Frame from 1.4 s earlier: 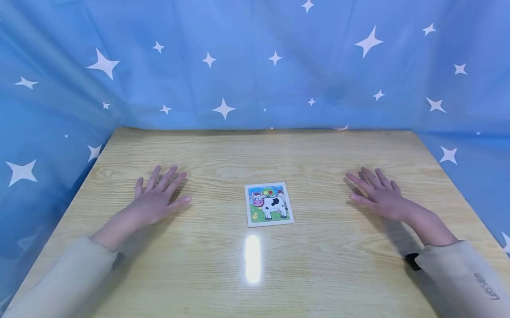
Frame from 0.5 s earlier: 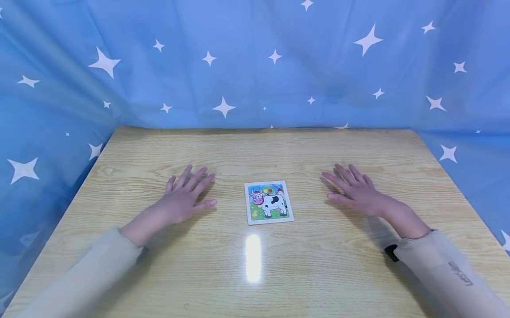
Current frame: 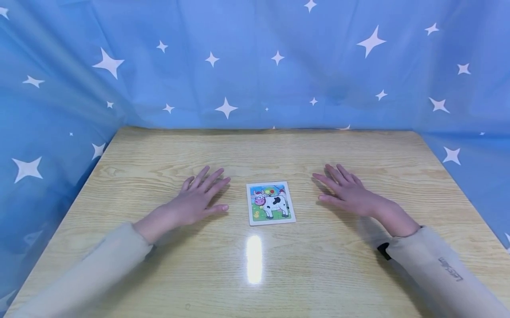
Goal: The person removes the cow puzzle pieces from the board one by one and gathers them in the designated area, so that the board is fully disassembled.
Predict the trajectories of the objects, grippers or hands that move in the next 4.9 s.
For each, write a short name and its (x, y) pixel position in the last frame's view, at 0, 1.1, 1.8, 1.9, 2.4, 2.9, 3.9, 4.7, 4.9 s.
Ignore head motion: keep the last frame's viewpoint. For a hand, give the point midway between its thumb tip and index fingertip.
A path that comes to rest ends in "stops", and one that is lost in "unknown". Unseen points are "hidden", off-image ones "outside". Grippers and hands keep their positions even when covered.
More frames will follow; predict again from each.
left hand: (235, 192) (253, 198) (258, 197) (258, 198) (257, 199) (260, 199) (262, 202) stops
right hand: (323, 187) (294, 188) (285, 196) (284, 196) (283, 202) (282, 205) (282, 206) (275, 211) (277, 210)

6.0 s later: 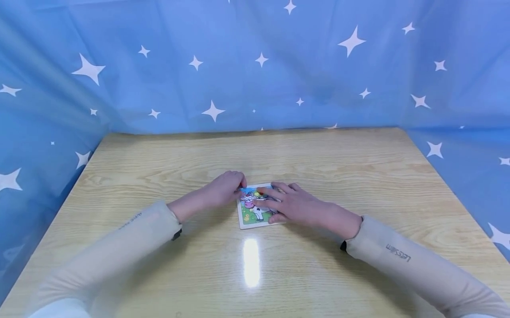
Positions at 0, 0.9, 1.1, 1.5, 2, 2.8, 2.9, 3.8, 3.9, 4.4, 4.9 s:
blue puzzle piece with cow horns: (247, 193) (233, 190) (228, 191) (214, 194) (198, 196) (174, 198) (173, 200) (155, 202) stops
left hand: (251, 192) (235, 185) (230, 186) (217, 189) (201, 191) (176, 194) (175, 195) (156, 197) (154, 198) (159, 194) (193, 192)

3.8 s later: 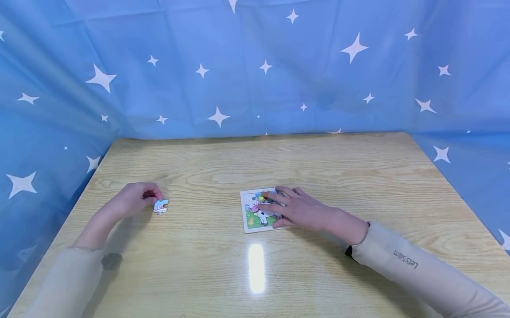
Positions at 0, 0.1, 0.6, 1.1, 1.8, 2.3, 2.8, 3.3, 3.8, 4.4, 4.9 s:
left hand: (162, 200) (161, 201) (165, 198) (198, 196) (229, 199) (246, 201) (255, 201) (262, 203) stops
right hand: (271, 216) (270, 216) (272, 217) (271, 213) (278, 205) stops

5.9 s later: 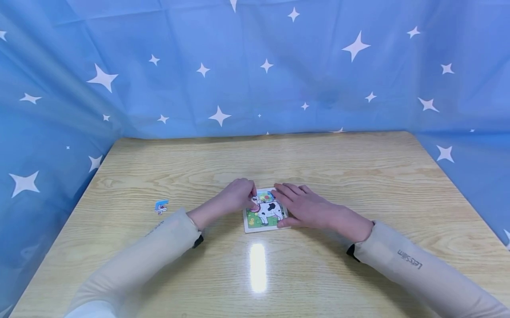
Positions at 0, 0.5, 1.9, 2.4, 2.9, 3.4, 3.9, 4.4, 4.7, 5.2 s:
puzzle piece with yellow flowers: (265, 196) (264, 197) (254, 180) (253, 180) (253, 179) (251, 180) (247, 178) (246, 179) (245, 182) (242, 183)
left hand: (262, 204) (263, 203) (259, 190) (257, 181) (257, 182) (257, 182) (259, 183) (253, 182) (251, 185) (247, 185)

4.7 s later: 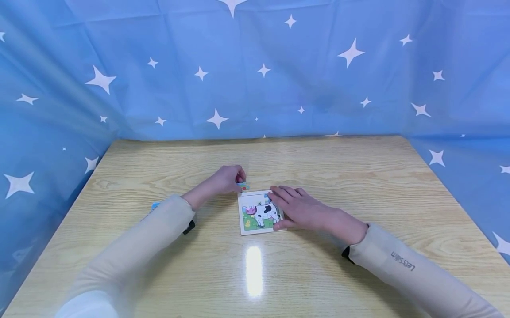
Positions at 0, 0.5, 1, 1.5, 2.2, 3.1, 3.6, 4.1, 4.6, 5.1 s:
puzzle piece with yellow flowers: (242, 185) (239, 186) (235, 186) (229, 190) (209, 196) (187, 203) (180, 204) (177, 205) stops
left hand: (248, 187) (244, 187) (240, 189) (235, 188) (214, 192) (193, 201) (185, 202) (179, 203) (181, 202) (193, 202)

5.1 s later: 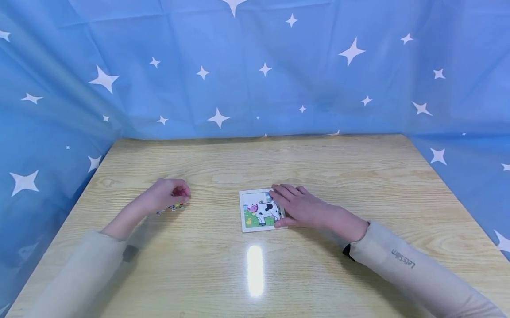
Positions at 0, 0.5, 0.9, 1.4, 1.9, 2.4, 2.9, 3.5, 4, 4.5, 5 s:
left hand: (195, 200) (219, 199) (235, 199) (250, 201) (261, 201) (269, 204) (272, 206) (272, 207) (272, 208) (273, 207) (272, 195)

